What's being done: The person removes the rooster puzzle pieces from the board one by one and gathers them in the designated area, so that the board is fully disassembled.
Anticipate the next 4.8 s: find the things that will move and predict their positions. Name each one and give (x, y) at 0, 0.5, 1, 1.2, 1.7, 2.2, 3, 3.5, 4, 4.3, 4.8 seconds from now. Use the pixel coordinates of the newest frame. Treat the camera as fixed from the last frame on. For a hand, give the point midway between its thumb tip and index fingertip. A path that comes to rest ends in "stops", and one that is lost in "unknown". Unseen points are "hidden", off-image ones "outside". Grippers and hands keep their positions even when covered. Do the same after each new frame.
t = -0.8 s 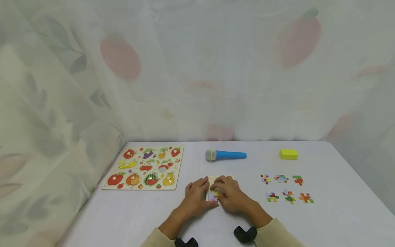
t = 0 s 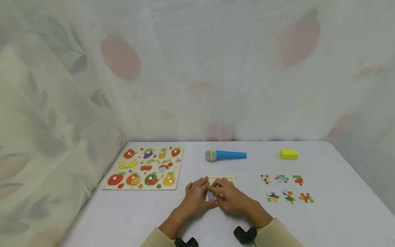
purple and yellow corner puzzle piece: (212, 196) (212, 194) (220, 189) (227, 188) (243, 191) (262, 198) (280, 214) (281, 217) stops
right hand: (207, 193) (208, 191) (218, 187) (223, 187) (241, 189) (260, 198) (279, 213) (281, 217) (278, 216) (274, 212) (258, 199)

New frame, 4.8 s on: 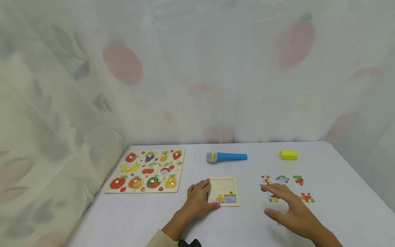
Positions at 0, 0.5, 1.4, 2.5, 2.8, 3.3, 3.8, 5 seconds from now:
yellow and purple edge puzzle piece: (222, 199) (222, 199) (222, 199) (223, 199) (223, 199) (221, 198) (220, 199) (235, 196)
right hand: (259, 200) (235, 190) (219, 191) (223, 198) (222, 199) (219, 200) (217, 203) (234, 196)

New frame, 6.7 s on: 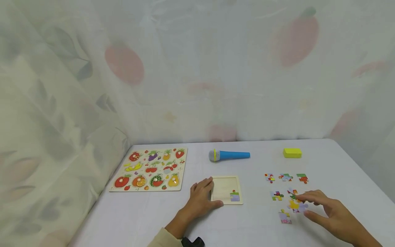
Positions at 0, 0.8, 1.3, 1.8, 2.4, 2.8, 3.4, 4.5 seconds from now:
yellow and purple edge puzzle piece: (297, 206) (304, 215) stops
right hand: (297, 207) (304, 216) (304, 215) (303, 206) (293, 199) (277, 191) (243, 186) (227, 193)

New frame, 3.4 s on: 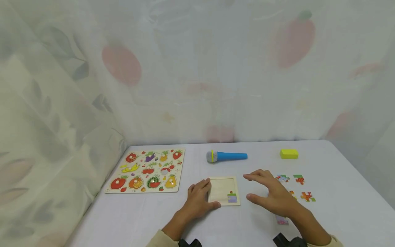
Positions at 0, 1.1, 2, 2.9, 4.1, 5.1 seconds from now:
purple and green corner puzzle piece: (232, 198) (232, 197) (232, 197) (236, 192) (273, 199) hidden
right hand: (241, 187) (225, 194) (225, 196) (232, 192) (271, 200) unknown

